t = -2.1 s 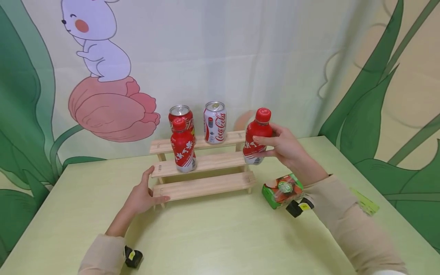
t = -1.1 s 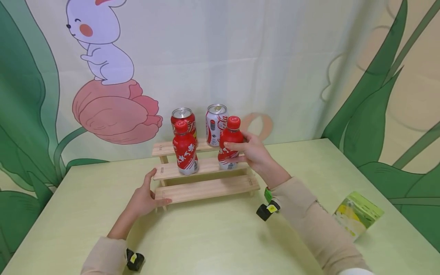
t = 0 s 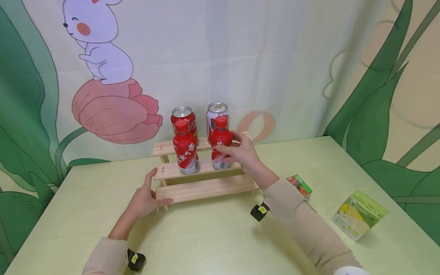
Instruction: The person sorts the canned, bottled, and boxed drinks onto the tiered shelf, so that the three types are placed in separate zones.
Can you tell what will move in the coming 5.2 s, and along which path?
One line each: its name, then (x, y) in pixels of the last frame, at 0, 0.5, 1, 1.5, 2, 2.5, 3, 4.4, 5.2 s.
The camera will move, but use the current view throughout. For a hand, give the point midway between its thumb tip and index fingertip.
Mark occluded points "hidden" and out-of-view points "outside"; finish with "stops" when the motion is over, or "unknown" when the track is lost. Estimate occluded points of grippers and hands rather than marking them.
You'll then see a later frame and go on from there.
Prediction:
green and red juice box: (298, 186) (298, 186) (298, 186) (298, 186) (284, 196) (283, 196) (283, 196) (279, 194) (253, 196)
right hand: (222, 139) (237, 151) (252, 163) (263, 180) (270, 190) (271, 192) (273, 191) (271, 176) (248, 170)

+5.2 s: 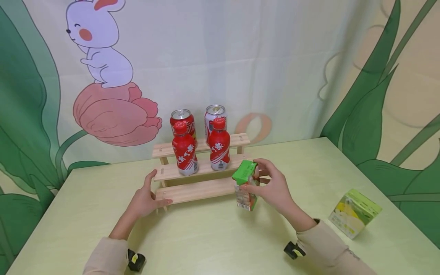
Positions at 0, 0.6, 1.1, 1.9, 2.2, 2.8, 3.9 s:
green and red juice box: (246, 186) (220, 185) (204, 184) (200, 183) (199, 183) (196, 180) (193, 181)
right hand: (245, 170) (221, 169) (207, 169) (201, 170) (200, 171) (201, 170) (198, 176)

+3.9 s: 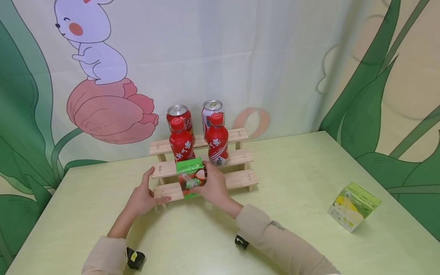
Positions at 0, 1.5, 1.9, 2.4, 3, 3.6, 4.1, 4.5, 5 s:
right hand: (196, 173) (205, 174) (210, 175) (222, 178) (240, 178) (256, 179) (271, 177) (286, 176) (307, 172)

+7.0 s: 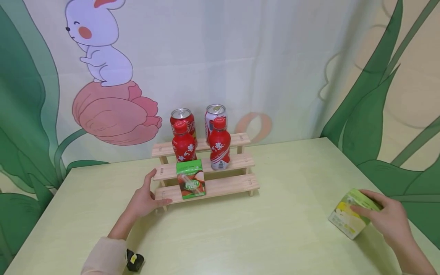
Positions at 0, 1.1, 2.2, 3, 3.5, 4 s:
yellow and green drink carton: (354, 214) (313, 197) (269, 180) (237, 177) (230, 176) hidden
right hand: (343, 192) (306, 178) (262, 167) (232, 164) (224, 165) unknown

